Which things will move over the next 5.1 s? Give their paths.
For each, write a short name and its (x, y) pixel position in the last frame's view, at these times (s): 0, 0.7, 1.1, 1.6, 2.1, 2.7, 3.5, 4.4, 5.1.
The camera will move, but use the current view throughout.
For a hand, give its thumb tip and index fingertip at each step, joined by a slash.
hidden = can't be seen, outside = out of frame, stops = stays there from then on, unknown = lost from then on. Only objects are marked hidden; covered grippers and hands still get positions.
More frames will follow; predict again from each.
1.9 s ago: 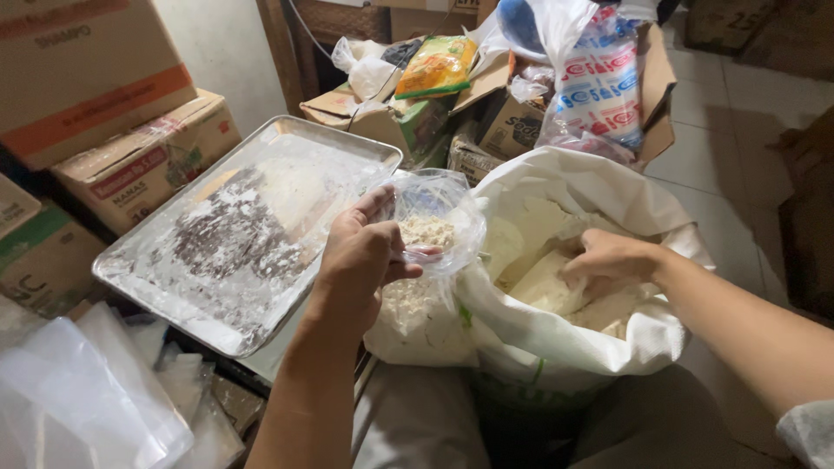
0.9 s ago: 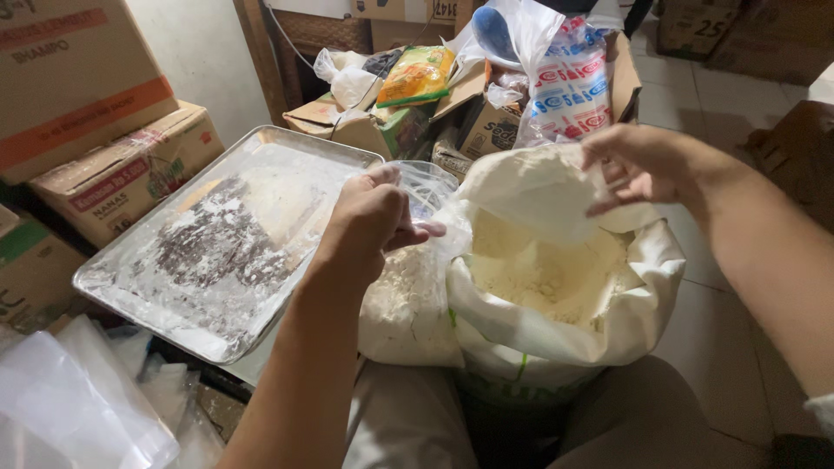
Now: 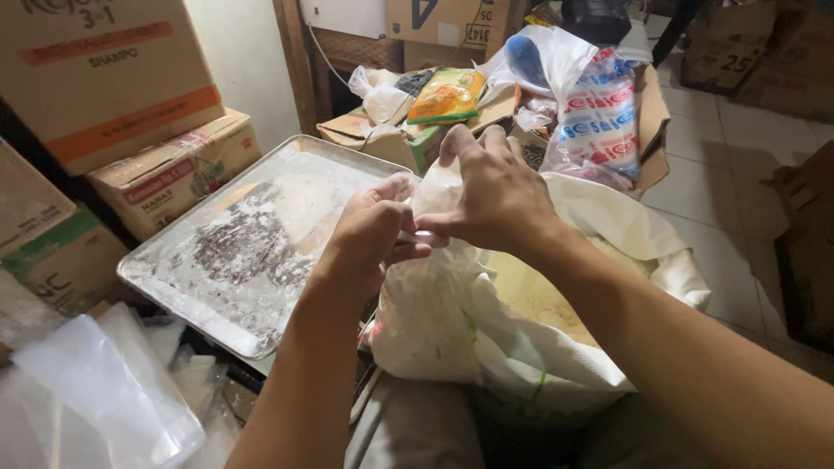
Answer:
translucent plastic scoop: (435, 208) (429, 235) (428, 233) (440, 226) (435, 219) (464, 198) (520, 170) (579, 248) hidden
left hand: (408, 221)/(426, 182) (380, 245)/(390, 193) (381, 242)/(393, 191) (392, 232)/(407, 181) (401, 218)/(415, 173) (405, 217)/(427, 168) (407, 214)/(416, 171) (411, 217)/(413, 168) (421, 218)/(378, 207)
right hand: (425, 226)/(452, 157) (461, 191)/(450, 171) (469, 241)/(463, 248) (495, 162)/(482, 144) (426, 239)/(429, 181) (454, 177)/(468, 125) (572, 124)/(566, 100) (639, 265)/(597, 264) (476, 233)/(467, 242)

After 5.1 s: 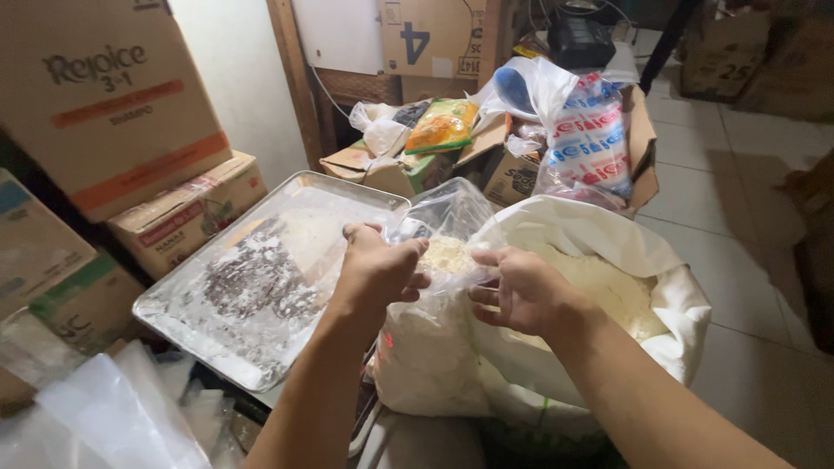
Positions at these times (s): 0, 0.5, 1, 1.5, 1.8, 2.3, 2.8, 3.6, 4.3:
left hand: (418, 242)/(378, 233) (404, 220)/(399, 262) (371, 174)/(366, 222) (247, 55)/(262, 106) outside/(179, 48) (106, 30)/(139, 76) (112, 97)/(137, 129) (180, 180)/(206, 182) (196, 192)/(253, 186)
right hand: (474, 252)/(467, 261) (475, 237)/(472, 237) (453, 181)/(447, 176) (378, 63)/(382, 59) outside (266, 36)/(274, 39) (269, 103)/(264, 96) (314, 245)/(328, 193) (321, 283)/(333, 221)

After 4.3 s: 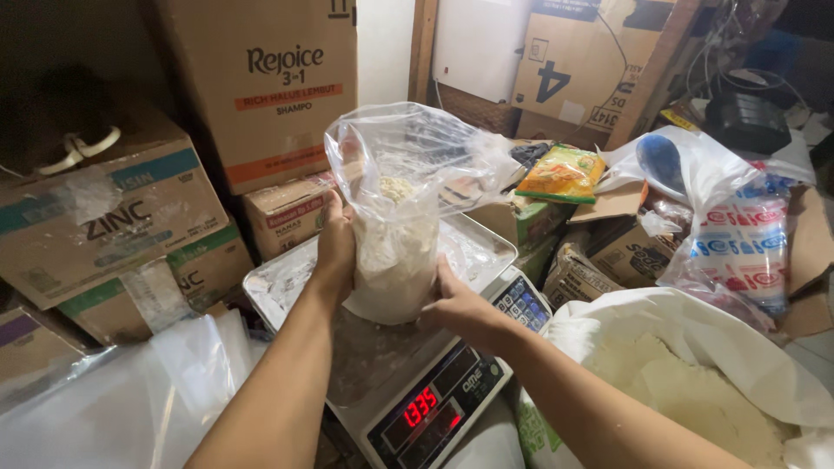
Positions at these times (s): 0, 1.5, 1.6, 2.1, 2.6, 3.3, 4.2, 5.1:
left hand: (332, 197)/(378, 201) (293, 232)/(324, 232) (304, 236)/(330, 238) (364, 224)/(366, 229) (359, 136)/(328, 116) (299, 67)/(319, 87) (431, 219)/(400, 171) (440, 269)/(390, 208)
right hand: (421, 316)/(441, 253) (494, 291)/(489, 273) (506, 290)/(501, 273) (517, 226)/(512, 227) (462, 159)/(476, 152) (518, 87)/(518, 58) (394, 246)/(382, 231) (364, 144)/(381, 141)

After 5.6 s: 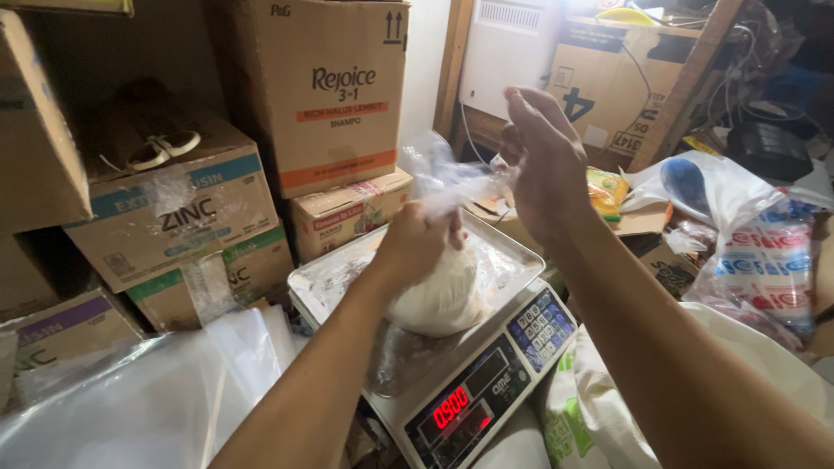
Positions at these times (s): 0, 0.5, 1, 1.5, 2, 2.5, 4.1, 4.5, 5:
left hand: (449, 215)/(458, 229) (494, 146)/(477, 175) (512, 155)/(470, 103) (465, 254)/(423, 258) (466, 227)/(477, 243) (456, 232)/(461, 206) (431, 250)/(446, 257) (511, 205)/(518, 203) (499, 199)/(503, 195)
right hand: (516, 105)/(506, 98) (419, 263)/(441, 207) (454, 204)/(440, 205) (459, 153)/(448, 181) (437, 165)/(449, 178) (459, 238)/(396, 189) (486, 259)/(474, 268) (489, 266)/(502, 232) (535, 246)/(524, 238)

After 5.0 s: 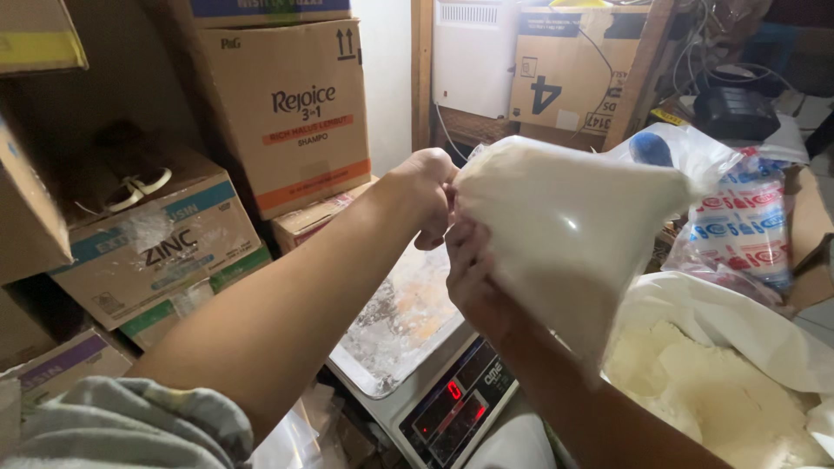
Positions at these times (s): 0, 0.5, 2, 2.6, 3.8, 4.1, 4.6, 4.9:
left hand: (465, 187)/(468, 183) (444, 183)/(446, 175) (429, 216)/(425, 214) (421, 237)/(422, 214) (389, 224)/(363, 208) (393, 227)/(373, 216) (414, 229)/(407, 232) (403, 219)/(400, 225)
right hand: (499, 227)/(485, 220) (451, 209)/(439, 216) (434, 189)/(434, 213) (414, 227)/(415, 212) (411, 224)/(444, 199) (425, 233)/(440, 205) (427, 241)/(434, 197) (418, 244)/(418, 230)

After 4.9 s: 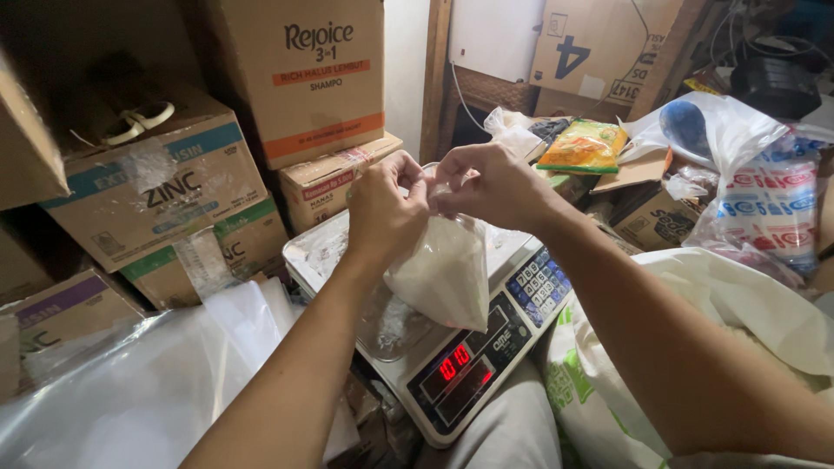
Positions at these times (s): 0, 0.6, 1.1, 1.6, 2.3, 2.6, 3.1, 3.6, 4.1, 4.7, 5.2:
left hand: (423, 175)/(419, 181) (442, 164)/(431, 167) (433, 186)/(438, 174) (439, 185)/(441, 198) (444, 163)/(450, 179) (446, 158)/(449, 182) (442, 172)/(444, 180) (444, 189)/(450, 193) (315, 206)/(333, 199) (349, 251)/(390, 237) (494, 256)/(522, 253)
right hand: (438, 204)/(438, 188) (440, 185)/(451, 194) (445, 163)/(450, 199) (440, 164)/(443, 192) (423, 215)/(431, 174) (424, 190)/(435, 185) (430, 181)/(431, 172) (414, 187)/(423, 174) (377, 228)/(443, 207) (400, 169)/(450, 163) (593, 140)/(611, 168)

